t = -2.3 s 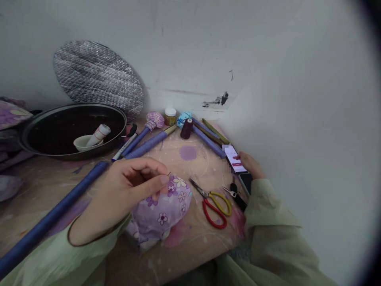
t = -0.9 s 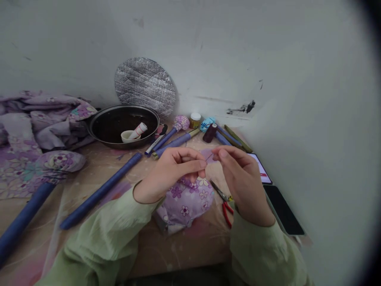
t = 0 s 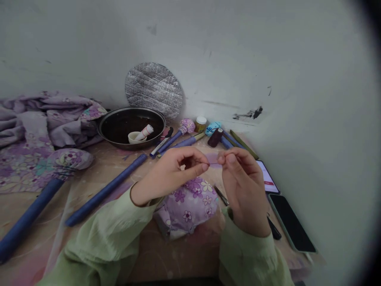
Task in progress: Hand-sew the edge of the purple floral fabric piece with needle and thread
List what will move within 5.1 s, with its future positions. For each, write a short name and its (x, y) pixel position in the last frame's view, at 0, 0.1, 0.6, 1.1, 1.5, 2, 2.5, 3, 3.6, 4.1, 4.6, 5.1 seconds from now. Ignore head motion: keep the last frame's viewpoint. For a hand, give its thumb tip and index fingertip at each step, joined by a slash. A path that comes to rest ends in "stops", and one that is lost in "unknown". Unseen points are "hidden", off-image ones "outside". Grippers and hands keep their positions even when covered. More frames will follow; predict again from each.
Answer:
sewing needle with dark thread: (214, 164) (214, 163) (218, 161) (222, 165) (219, 168) (216, 164) (218, 161) (218, 164) (216, 154) (212, 166) (211, 164) (204, 162)
left hand: (211, 167)/(209, 170) (209, 165)/(207, 169) (206, 169)/(204, 172) (206, 176)/(205, 179) (204, 188)/(202, 192) (219, 170)/(216, 175) (217, 169)/(214, 176) (218, 171)/(214, 178) (207, 154)/(206, 156) (213, 164)/(213, 168) (210, 162)/(206, 170) (205, 156)/(201, 162)
right hand: (227, 156)/(226, 156) (228, 155)/(227, 155) (244, 148)/(243, 150) (250, 149)/(252, 150) (240, 148)/(240, 151) (217, 162)/(216, 164) (228, 155)/(225, 156) (221, 159)/(220, 160) (227, 151)/(225, 152) (218, 155)/(215, 157) (228, 154)/(222, 159) (205, 163)/(203, 167)

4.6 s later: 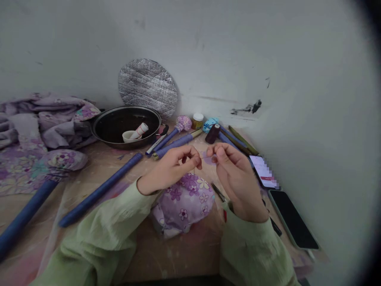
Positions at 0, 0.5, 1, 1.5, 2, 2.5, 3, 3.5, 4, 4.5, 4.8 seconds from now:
sewing needle with dark thread: (201, 160) (194, 159) (192, 161) (192, 158) (198, 155) (199, 156) (203, 154) (201, 155) (200, 155) (196, 160) (197, 162)
left hand: (200, 158)/(197, 167) (194, 152)/(191, 158) (195, 156)/(193, 158) (193, 152)/(192, 152) (198, 158)/(197, 156) (195, 155)/(194, 157) (206, 159)/(203, 158) (203, 161)/(202, 162) (203, 161)/(201, 161) (194, 161)/(195, 163) (194, 162)/(196, 162)
right hand: (217, 149)/(211, 155) (196, 159)/(194, 164) (189, 166)/(189, 173) (188, 161)/(190, 169) (198, 153)/(196, 162) (198, 152)/(194, 160) (204, 150)/(200, 158) (204, 153)/(201, 156) (204, 155)/(201, 160) (197, 161)/(191, 155) (198, 161)/(193, 162)

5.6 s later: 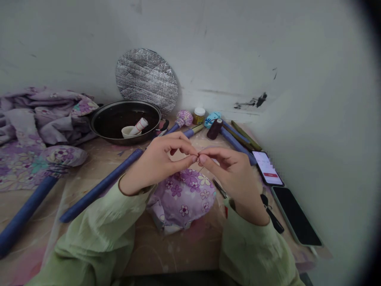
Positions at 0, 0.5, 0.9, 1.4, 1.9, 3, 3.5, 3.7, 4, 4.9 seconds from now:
sewing needle with dark thread: (198, 156) (203, 161) (203, 161) (205, 156) (207, 159) (213, 161) (200, 151) (201, 151) (202, 150) (204, 152)
left hand: (197, 157)/(199, 159) (195, 152)/(199, 151) (204, 160)/(203, 167) (204, 155)/(204, 161) (208, 161)/(208, 162) (212, 163)/(210, 167) (201, 146)/(201, 149) (201, 146)/(201, 149) (202, 147)/(202, 148) (206, 151)/(205, 151)
right hand: (200, 157)/(196, 157) (208, 154)/(204, 147) (203, 157)/(211, 150) (207, 154)/(215, 150) (206, 155)/(215, 155) (215, 148)/(224, 152) (202, 155)/(200, 155) (202, 155)/(199, 154) (200, 155)/(198, 152) (202, 155)/(200, 156)

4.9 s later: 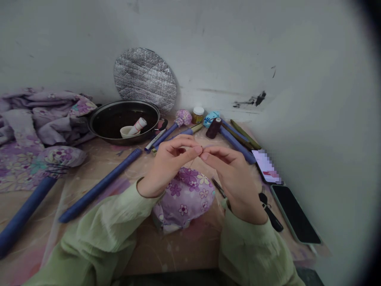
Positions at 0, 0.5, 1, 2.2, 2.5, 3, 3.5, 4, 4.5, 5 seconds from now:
sewing needle with dark thread: (202, 151) (201, 152) (197, 157) (208, 154) (209, 154) (210, 154) stops
left hand: (203, 150)/(203, 150) (201, 148)/(200, 149) (200, 149)/(201, 151) (207, 157)/(206, 164) (208, 159)/(207, 166) (208, 160)/(207, 166) (208, 161)/(207, 167) (204, 158)/(207, 165) (207, 163)/(207, 167) (208, 166)/(208, 164)
right hand: (199, 154)/(198, 155) (201, 157)/(200, 159) (208, 146)/(199, 140) (212, 147)/(210, 153) (212, 146)/(210, 154) (216, 146)/(212, 153) (218, 144)/(215, 150) stops

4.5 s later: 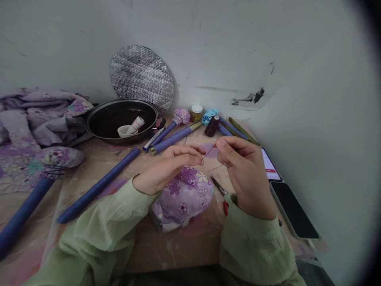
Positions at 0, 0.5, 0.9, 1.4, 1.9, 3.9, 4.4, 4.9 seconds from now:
purple floral fabric piece: (181, 198) (181, 198) (181, 198) (181, 198) (181, 198) (181, 198) (179, 197) (181, 173)
sewing needle with dark thread: (208, 152) (209, 151) (208, 151) (205, 152) (186, 144) hidden hidden hidden
left hand: (204, 161)/(204, 164) (205, 163)/(205, 162) (204, 163)/(203, 162) (201, 162)/(200, 162) (165, 134)/(164, 135) (160, 125)/(167, 126) (186, 183)/(189, 181) unknown
right hand: (218, 141)/(213, 146) (217, 141)/(213, 146) (215, 142)/(211, 148) (212, 142)/(208, 148) (194, 155)/(189, 160) unknown

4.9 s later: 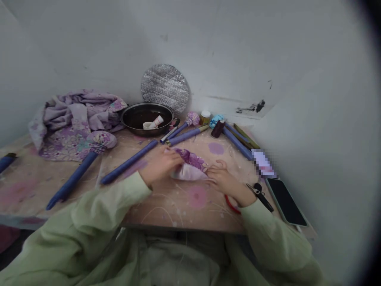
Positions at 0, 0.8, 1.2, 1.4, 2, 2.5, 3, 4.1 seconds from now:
right hand: (203, 182)/(203, 181) (196, 160)/(194, 163) (192, 167)/(191, 168) (189, 170)/(188, 172) (195, 170)/(193, 172) (189, 172)/(187, 174) (190, 172)/(188, 173) (189, 176)/(187, 179)

